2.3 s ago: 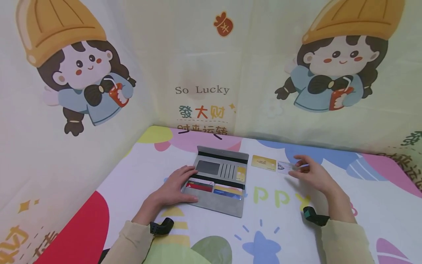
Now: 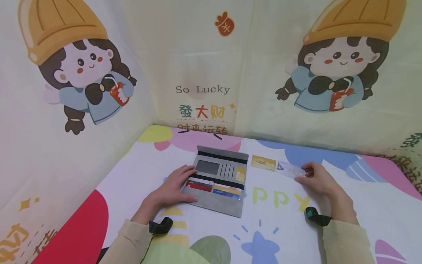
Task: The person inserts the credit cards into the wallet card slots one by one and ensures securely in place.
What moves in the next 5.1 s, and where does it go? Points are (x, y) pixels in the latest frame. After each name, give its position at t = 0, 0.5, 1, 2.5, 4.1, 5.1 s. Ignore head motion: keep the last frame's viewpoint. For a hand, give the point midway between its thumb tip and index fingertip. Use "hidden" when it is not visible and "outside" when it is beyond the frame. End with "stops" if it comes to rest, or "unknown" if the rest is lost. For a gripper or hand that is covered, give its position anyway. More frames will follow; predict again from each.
silver credit card: (291, 171) (291, 170) (290, 170) (268, 164) (246, 171) (245, 172)
right hand: (301, 175) (298, 173) (298, 172) (276, 167) (254, 172) (252, 175)

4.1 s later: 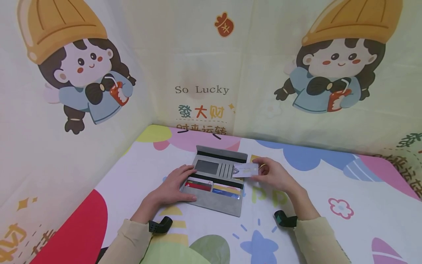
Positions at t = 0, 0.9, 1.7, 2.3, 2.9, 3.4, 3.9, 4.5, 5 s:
right hand: (253, 172) (251, 174) (249, 175) (254, 177) (254, 177) (254, 177) (252, 178) (248, 177) (245, 176)

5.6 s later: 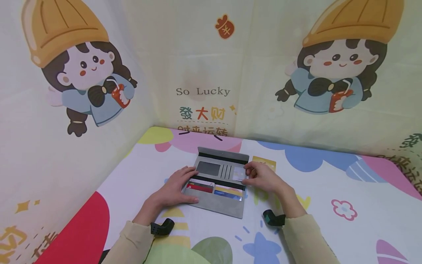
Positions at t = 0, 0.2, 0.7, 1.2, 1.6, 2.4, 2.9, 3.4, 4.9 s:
right hand: (243, 177) (242, 177) (240, 177) (239, 177) (238, 176) (237, 176) (237, 176) (237, 176) (248, 168)

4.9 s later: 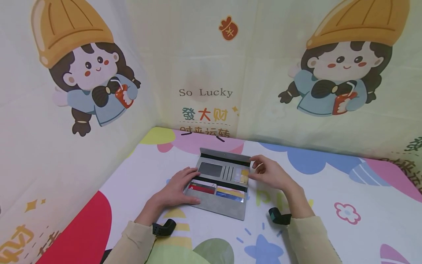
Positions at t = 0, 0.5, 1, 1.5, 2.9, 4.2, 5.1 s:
right hand: (250, 170) (255, 168) (262, 166) (271, 166) (275, 168) stops

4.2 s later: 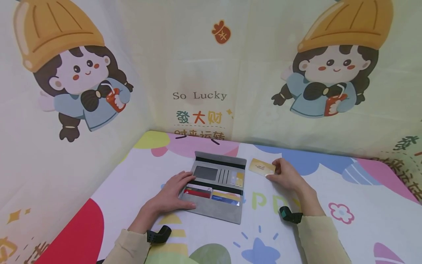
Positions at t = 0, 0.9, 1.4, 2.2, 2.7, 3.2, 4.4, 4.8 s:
gold credit card: (262, 168) (262, 167) (261, 167) (260, 164) (260, 162) (260, 160) (246, 169) (243, 172)
right hand: (271, 172) (270, 170) (269, 169) (269, 165) (269, 163) (269, 162) (255, 171) (252, 174)

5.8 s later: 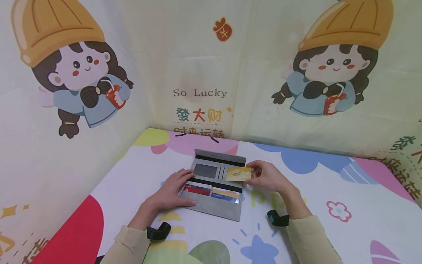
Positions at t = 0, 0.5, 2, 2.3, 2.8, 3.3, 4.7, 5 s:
right hand: (246, 176) (245, 177) (246, 180) (244, 179) (242, 180) (239, 179) (233, 179) (232, 178)

